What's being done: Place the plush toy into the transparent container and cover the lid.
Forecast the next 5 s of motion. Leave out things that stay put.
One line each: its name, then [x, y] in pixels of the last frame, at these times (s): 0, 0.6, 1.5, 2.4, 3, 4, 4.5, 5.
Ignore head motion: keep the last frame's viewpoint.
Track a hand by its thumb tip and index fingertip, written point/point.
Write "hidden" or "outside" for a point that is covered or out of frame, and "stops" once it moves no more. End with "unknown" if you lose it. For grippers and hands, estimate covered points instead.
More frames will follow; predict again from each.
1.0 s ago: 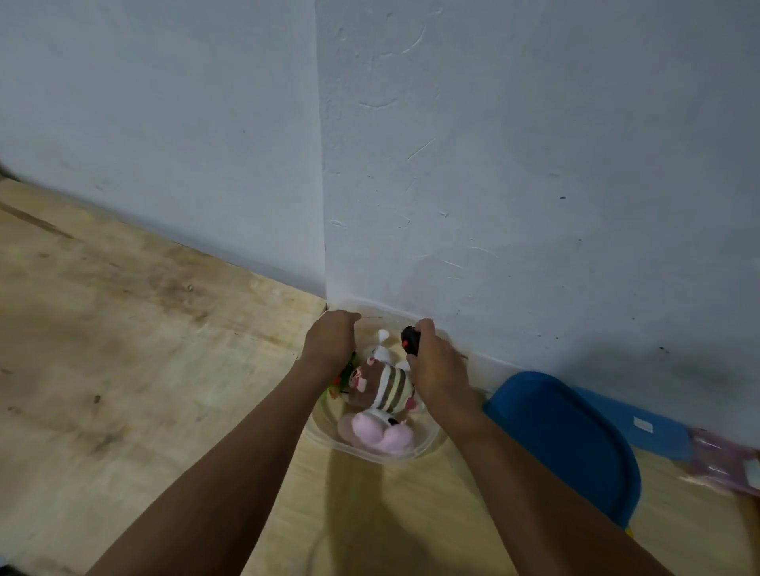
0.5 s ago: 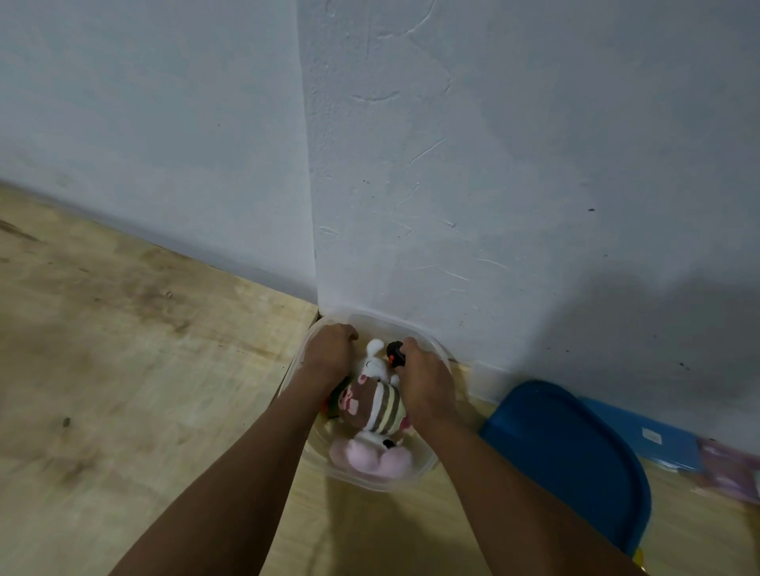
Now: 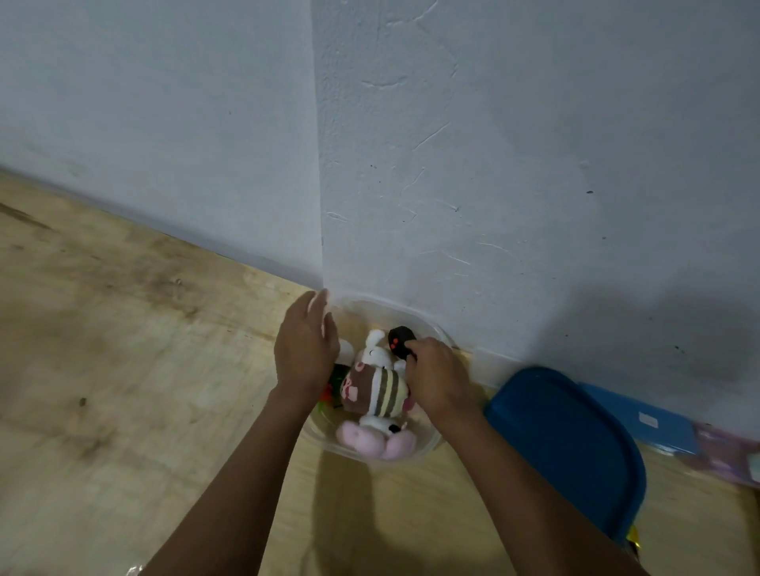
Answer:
blue plastic lid: [568, 449] [568, 449] [558, 434] [370, 378] [423, 366] [396, 381] [400, 377] [382, 381]
small black toy with red spots: [404, 343] [416, 355] [416, 355] hidden hidden hidden hidden hidden
left hand: [327, 319]/[325, 297] [322, 336]/[307, 320] [317, 356]/[308, 325] [300, 318]/[305, 365] [372, 401]/[373, 395] [344, 370]/[346, 390] [344, 374]/[350, 377] [285, 327]/[294, 319]
right hand: [416, 352]/[405, 347] [573, 459]/[620, 459] [671, 448]/[679, 429] [450, 353]/[457, 337] [500, 350]/[496, 333] [476, 355]/[469, 336] [482, 353]/[474, 336] [462, 355]/[454, 343]

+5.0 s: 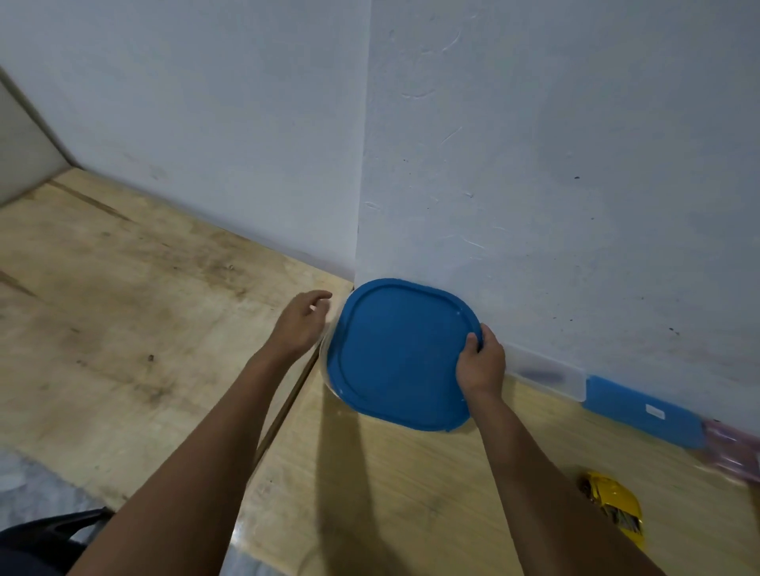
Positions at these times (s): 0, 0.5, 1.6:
left hand: [324, 300]/[331, 296] [352, 311]/[346, 319] [364, 320]/[357, 290]
right hand: [476, 334]/[469, 326] [465, 340]/[466, 327] [445, 335]/[461, 315]

